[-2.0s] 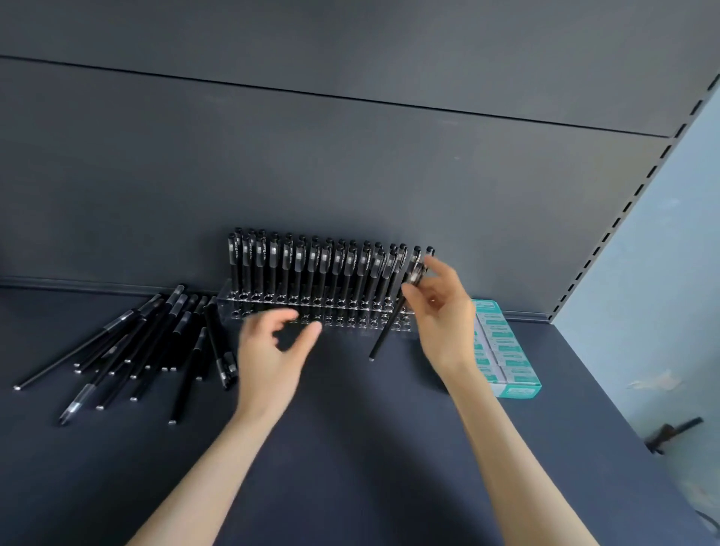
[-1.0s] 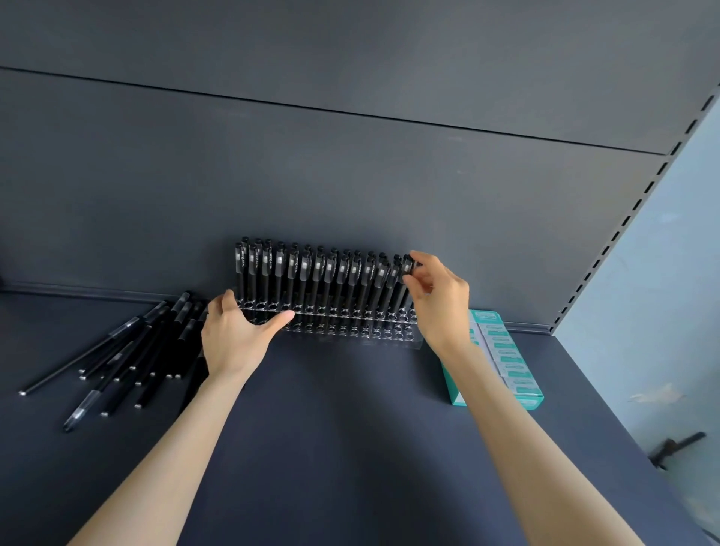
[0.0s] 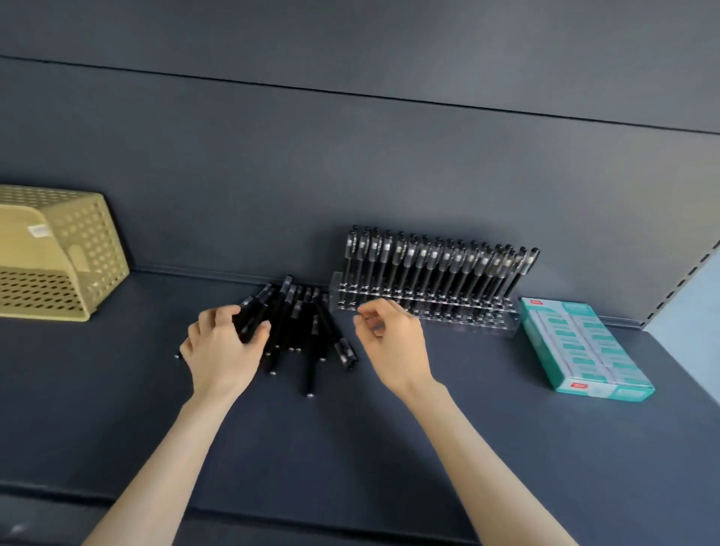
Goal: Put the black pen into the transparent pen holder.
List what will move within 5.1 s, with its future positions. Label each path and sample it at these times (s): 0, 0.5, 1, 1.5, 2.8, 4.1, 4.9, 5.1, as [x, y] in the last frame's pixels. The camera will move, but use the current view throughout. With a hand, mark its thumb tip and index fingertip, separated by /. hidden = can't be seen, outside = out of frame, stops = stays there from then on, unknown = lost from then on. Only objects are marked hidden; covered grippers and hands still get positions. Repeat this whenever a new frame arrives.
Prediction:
black pen: hidden hidden [309, 308] [306, 298] [549, 304] [518, 284] hidden hidden
black pen: hidden hidden [244, 305] [229, 295] [453, 328] [458, 311] [519, 318] [555, 284]
black pen: [233, 356] [233, 356] [242, 339] [213, 310] [455, 346] [470, 313] [475, 326] [463, 323]
left hand: [263, 322]/[234, 309] [256, 319]/[239, 300] [252, 312]/[241, 311] [233, 284]/[226, 304] [467, 321]/[472, 331] [472, 314]/[470, 331] [499, 345]/[498, 344] [476, 322]/[480, 332]
right hand: [359, 316]/[356, 312] [305, 321]/[322, 303] [308, 311]/[307, 306] [304, 303]/[308, 300] [570, 292]/[599, 266] [533, 272]/[532, 252] [543, 297]/[555, 277] [574, 268]/[600, 243]

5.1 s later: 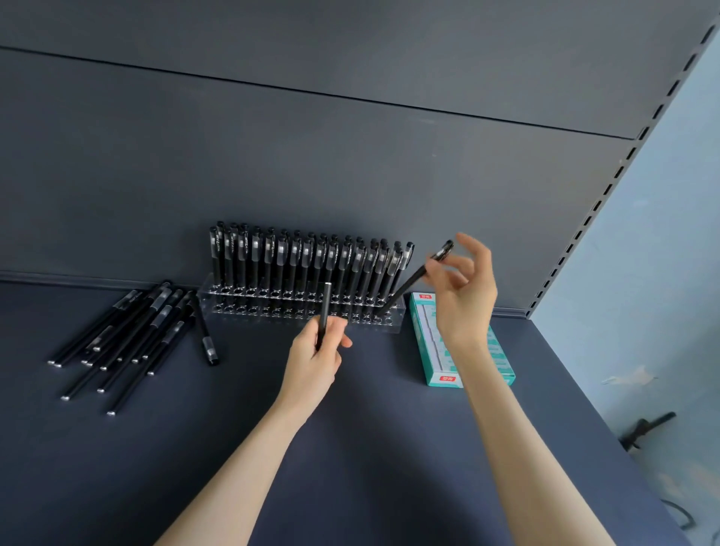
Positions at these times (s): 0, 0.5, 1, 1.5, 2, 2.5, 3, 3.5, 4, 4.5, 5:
black pen: [415, 278] [408, 267] [398, 277] hidden hidden hidden hidden hidden hidden hidden hidden
black pen: [323, 323] [318, 319] [321, 315] [303, 321] [224, 306] [210, 269] [203, 251] [209, 262] [203, 265] hidden hidden
left hand: [342, 321]/[347, 331] [329, 316]/[343, 327] [326, 312]/[344, 325] [300, 297]/[321, 296] [204, 313]/[197, 306] [193, 313]/[184, 285] [214, 301]/[217, 272] [214, 303]/[217, 272] [213, 304]/[214, 272] [141, 306]/[138, 291] [126, 324]/[103, 312]
right hand: [432, 262]/[452, 236] [420, 252]/[427, 229] [408, 267]/[410, 247] [368, 300]/[366, 307] [263, 297]/[268, 280] [231, 247]/[236, 223] [218, 237]/[215, 215] [215, 246]/[219, 227] [208, 250]/[210, 233] [171, 297]/[171, 291] [168, 323]/[192, 308]

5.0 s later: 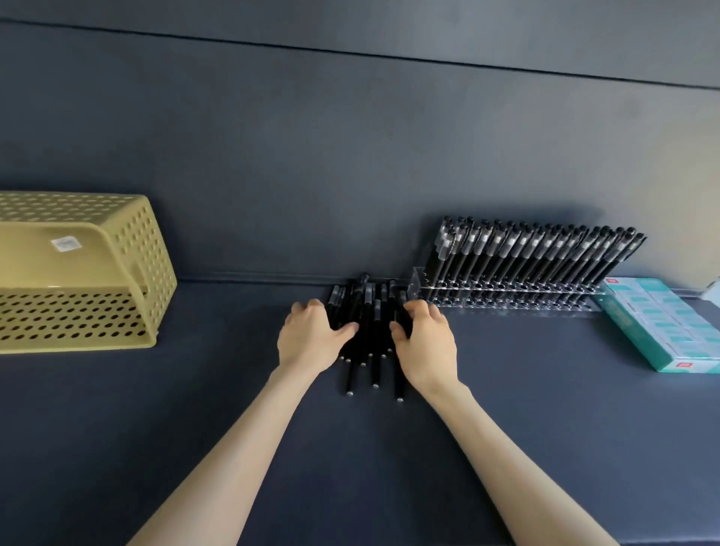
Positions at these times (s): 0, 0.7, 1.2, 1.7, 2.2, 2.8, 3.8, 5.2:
black pen: [412, 323] [390, 315] [394, 293] [517, 329] [541, 265] [468, 258] hidden hidden
black pen: hidden hidden [331, 297] [443, 311] [446, 302] [421, 288] [503, 286] [473, 260]
black pen: hidden [347, 305] [327, 281] [439, 289] [437, 270] [411, 269] [476, 283] [437, 275]
left hand: [355, 320]/[320, 309] [345, 311]/[323, 305] [329, 289]/[324, 313] [452, 315]/[442, 333] [451, 299]/[458, 302] [428, 294]/[437, 299] [480, 312]/[498, 318] [444, 303]/[442, 323]
right hand: [396, 317]/[407, 302] [389, 311]/[390, 305] [399, 296]/[391, 293] [523, 331]/[528, 320] [545, 251]/[585, 228] [475, 239]/[478, 209] [513, 269]/[520, 252] [477, 245]/[477, 222]

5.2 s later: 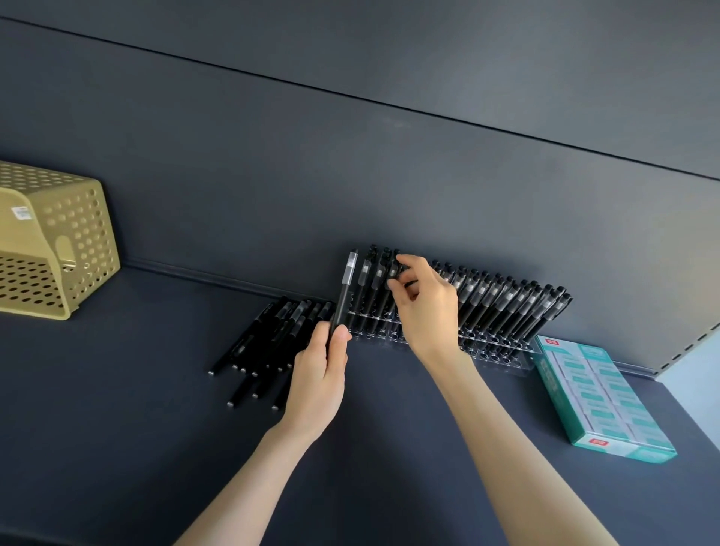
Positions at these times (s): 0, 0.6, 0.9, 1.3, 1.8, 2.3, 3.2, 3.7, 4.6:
black pen: [342, 297] [389, 327] [406, 317] [428, 279] [403, 291] [402, 298] hidden hidden hidden
black pen: hidden hidden hidden hidden hidden hidden hidden [305, 347] [405, 354]
black pen: hidden hidden hidden hidden hidden hidden hidden [252, 308] [376, 341]
left hand: [340, 326]/[342, 347] [385, 353]/[388, 360] [387, 352]/[398, 353] [365, 320]/[345, 282] [359, 314]/[354, 289] [360, 311]/[351, 292] [272, 331]/[252, 310] [259, 318]/[235, 322] [398, 379]/[368, 390]
right hand: [393, 277]/[397, 255] [405, 299]/[418, 278] [415, 292]/[429, 268] [430, 258]/[452, 242] [414, 279]/[419, 253] [409, 284]/[410, 262] [296, 333]/[320, 315] [292, 330]/[312, 323] [431, 325]/[429, 313]

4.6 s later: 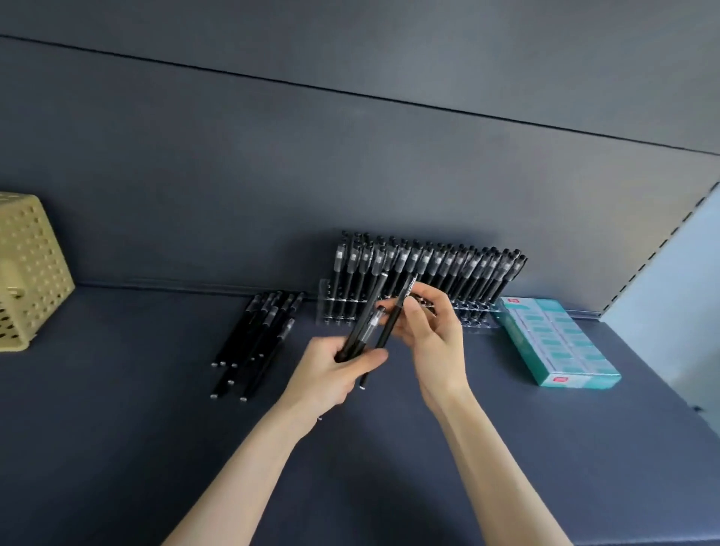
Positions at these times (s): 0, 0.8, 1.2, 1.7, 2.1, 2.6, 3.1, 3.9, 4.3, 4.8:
black pen: [388, 329] [412, 262] [391, 277] hidden hidden hidden hidden hidden hidden hidden
black pen: [359, 347] [355, 310] [350, 307] [374, 312] [415, 309] [426, 258] [403, 281] [407, 283] hidden hidden
black pen: [360, 321] [350, 295] [342, 294] [367, 301] [387, 314] [342, 299] [349, 296] [363, 295] [360, 314] [412, 308]
left hand: [385, 352]/[358, 367] [365, 315]/[368, 323] [359, 310]/[364, 321] [384, 318]/[385, 329] [397, 333]/[400, 340] [354, 308]/[366, 321] [348, 303]/[367, 318] [361, 307]/[380, 311] [387, 315]/[387, 321] [387, 325]/[386, 324]
right hand: [408, 299]/[405, 287] [418, 246]/[430, 223] [396, 256]/[398, 238] [396, 279]/[399, 269] [431, 295]/[437, 273] [435, 242]/[449, 220] [408, 262]/[413, 240] [409, 267]/[410, 248] [405, 330]/[396, 339] [426, 294]/[426, 283]

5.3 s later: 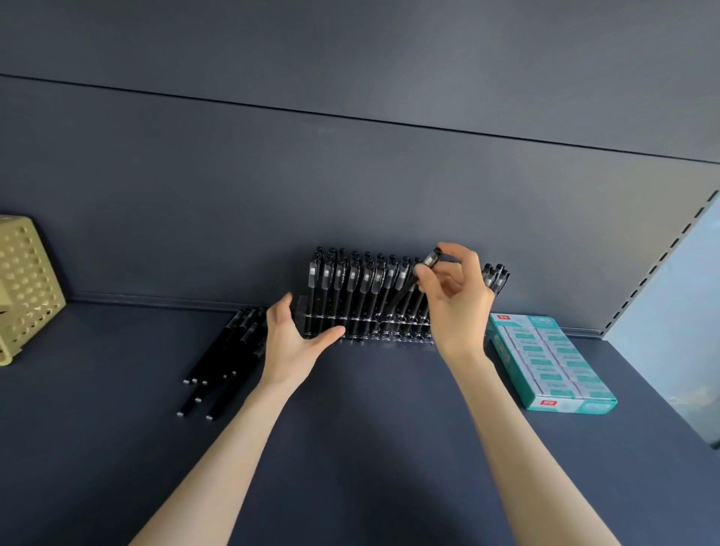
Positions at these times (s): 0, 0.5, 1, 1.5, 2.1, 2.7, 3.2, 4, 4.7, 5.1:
black pen: [409, 287] [391, 294] [392, 301] hidden hidden hidden hidden hidden hidden hidden
black pen: hidden hidden hidden hidden hidden [255, 334] [251, 339] [288, 342] [429, 339] [429, 282]
pair of black pens: hidden hidden hidden hidden hidden [224, 327] [208, 322] [237, 311] [389, 345] [352, 320]
left hand: [341, 326]/[291, 292] [329, 311]/[298, 292] [330, 313]/[298, 293] [258, 336]/[248, 323] [229, 348]/[215, 326] [222, 338]/[207, 348] [200, 326]/[202, 333] [242, 324]/[235, 337] [415, 362]/[407, 374] [358, 324]/[349, 323]
right hand: [420, 264]/[437, 247] [398, 274]/[404, 254] [394, 284]/[395, 262] [355, 314]/[354, 306] [244, 334]/[268, 323] [244, 337]/[265, 332] [241, 338]/[262, 332] [300, 294]/[291, 294] [438, 309]/[443, 295] [437, 267]/[450, 243]

